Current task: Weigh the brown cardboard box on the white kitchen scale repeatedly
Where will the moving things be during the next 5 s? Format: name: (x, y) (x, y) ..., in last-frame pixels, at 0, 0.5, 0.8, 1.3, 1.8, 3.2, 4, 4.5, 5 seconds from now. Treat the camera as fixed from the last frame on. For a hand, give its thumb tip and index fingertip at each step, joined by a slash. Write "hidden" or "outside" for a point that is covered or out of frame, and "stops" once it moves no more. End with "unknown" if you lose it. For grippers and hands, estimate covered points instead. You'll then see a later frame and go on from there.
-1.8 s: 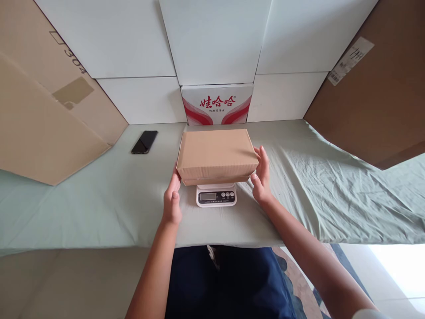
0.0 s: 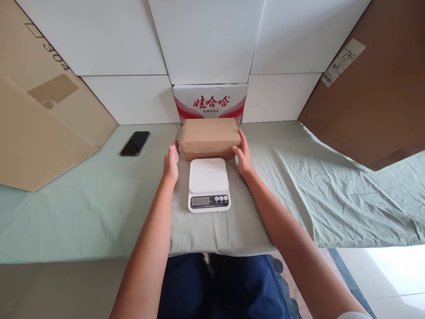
brown cardboard box: (211, 139) (202, 129) (211, 155) (209, 160) (209, 160) (211, 139) (210, 139) (210, 139) (210, 135)
left hand: (167, 145)/(177, 139) (171, 150)/(179, 145) (171, 189)/(180, 170) (168, 188)/(176, 170) (161, 187)/(163, 166) (181, 148)/(185, 141) unknown
right hand: (232, 146)/(238, 129) (227, 151)/(238, 124) (242, 177)/(252, 148) (244, 178)/(247, 152) (253, 173)/(258, 148) (235, 142)/(239, 126) (234, 143)/(239, 129) stops

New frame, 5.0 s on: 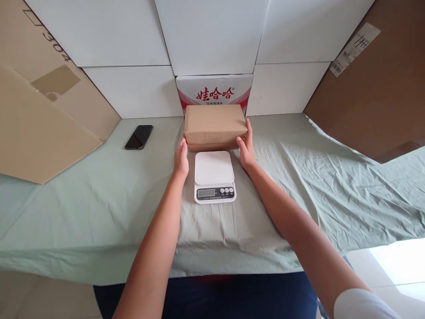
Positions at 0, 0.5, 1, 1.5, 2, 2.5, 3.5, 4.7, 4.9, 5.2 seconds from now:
brown cardboard box: (215, 128) (214, 138) (214, 152) (214, 152) (214, 152) (217, 132) (215, 131) (212, 150) stops
left hand: (184, 141)/(188, 133) (170, 167)/(178, 148) (169, 181)/(178, 161) (168, 182)/(178, 162) (169, 182)/(178, 163) (174, 157)/(181, 144) (179, 139)/(187, 135) (164, 190)/(174, 163) (163, 186)/(178, 164) (165, 187)/(178, 166)
right hand: (238, 137)/(246, 118) (245, 164)/(257, 133) (247, 175)/(255, 147) (254, 170)/(255, 143) (252, 170)/(255, 142) (255, 147)/(253, 124) (240, 138)/(244, 121) (248, 177)/(255, 147) (247, 174)/(251, 147) (249, 172)/(252, 148)

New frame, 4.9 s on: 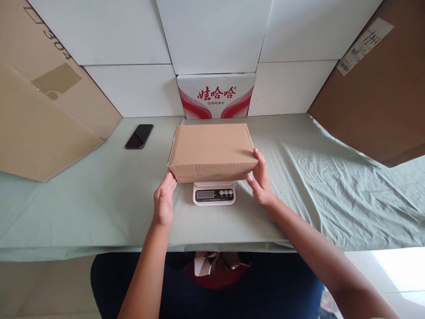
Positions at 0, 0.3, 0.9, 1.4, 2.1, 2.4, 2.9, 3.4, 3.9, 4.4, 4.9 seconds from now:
brown cardboard box: (212, 153) (214, 153) (216, 153) (219, 115) (215, 131) (215, 131) (214, 131) (214, 136) (215, 153) stops
left hand: (161, 188)/(176, 165) (162, 188)/(177, 166) (164, 188)/(177, 166) (180, 140)/(189, 127) (183, 140)/(188, 134) (178, 140)/(183, 133) (183, 140)/(190, 136) (176, 168)/(177, 146) (173, 187)/(177, 164) (173, 188)/(176, 163) (171, 184)/(177, 163)
right hand: (247, 177)/(252, 149) (249, 174)/(252, 149) (253, 174)/(257, 147) (252, 132)/(256, 111) (239, 137)/(245, 123) (240, 137)/(247, 122) (238, 138)/(243, 124) (244, 166)/(255, 138) (250, 177)/(253, 150) (251, 177)/(256, 149) (253, 176)/(255, 149)

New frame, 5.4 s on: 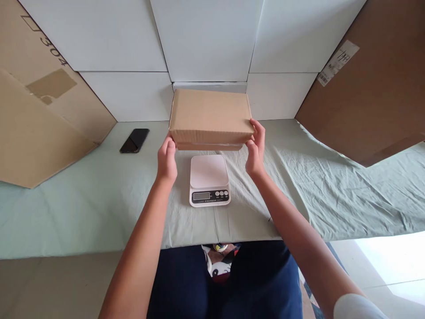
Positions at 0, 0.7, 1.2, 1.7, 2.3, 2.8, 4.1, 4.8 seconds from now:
brown cardboard box: (211, 120) (210, 136) (209, 133) (213, 149) (213, 158) (213, 157) (213, 160) (213, 161)
left hand: (171, 142)/(181, 135) (173, 143)/(182, 139) (177, 142)/(184, 138) (168, 188)/(179, 165) (169, 189)/(177, 169) (170, 189)/(179, 170) (173, 180)/(182, 175) (174, 180)/(184, 177)
right hand: (249, 142)/(249, 122) (235, 141)/(243, 127) (229, 143)/(235, 126) (240, 180)/(256, 150) (239, 182)/(254, 156) (240, 181)/(253, 155) (250, 168)/(251, 156) (251, 165)/(251, 155)

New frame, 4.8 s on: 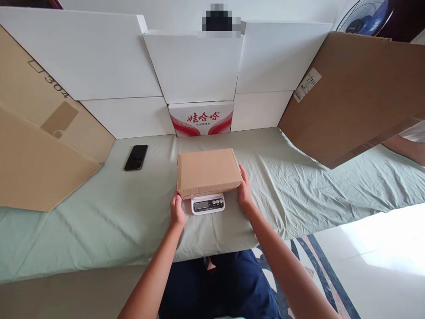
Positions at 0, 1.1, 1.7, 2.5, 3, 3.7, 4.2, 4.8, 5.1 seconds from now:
brown cardboard box: (209, 173) (209, 172) (201, 148) (202, 150) (202, 150) (202, 150) (202, 150) (202, 146) (207, 164)
left hand: (177, 194)/(185, 188) (179, 203)/(181, 182) (175, 161)/(179, 151) (156, 161)/(160, 153) (158, 162)/(166, 150) (163, 162)/(174, 151) (168, 162)/(182, 153) (173, 172)/(179, 155) (173, 204)/(178, 180)
right hand: (240, 176)/(240, 165) (242, 184)/(238, 168) (222, 158)/(225, 141) (230, 153)/(237, 141) (230, 152)/(236, 142) (227, 153)/(227, 143) (224, 156)/(224, 143) (224, 159)/(230, 140) (230, 181)/(239, 159)

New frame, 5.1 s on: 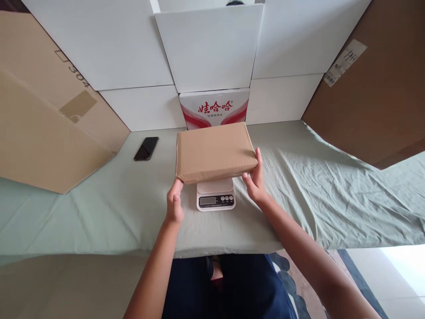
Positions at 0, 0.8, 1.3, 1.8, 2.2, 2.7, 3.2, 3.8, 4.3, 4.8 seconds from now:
brown cardboard box: (216, 152) (215, 163) (216, 163) (215, 163) (212, 131) (214, 140) stops
left hand: (173, 194)/(183, 170) (173, 198)/(184, 175) (173, 196)/(182, 174) (174, 197)/(185, 175) (176, 158)/(185, 145) (185, 153)/(191, 146) (170, 150)/(171, 142) (184, 152)/(190, 146) (177, 151)/(184, 145) (183, 152)/(191, 147)
right hand: (242, 174)/(254, 148) (243, 178)/(253, 155) (250, 175)/(258, 153) (247, 177)/(250, 156) (242, 148)/(247, 129) (235, 147)/(240, 133) (246, 144)/(254, 133) (236, 148)/(236, 135) (236, 147)/(240, 135) (233, 149)/(235, 135)

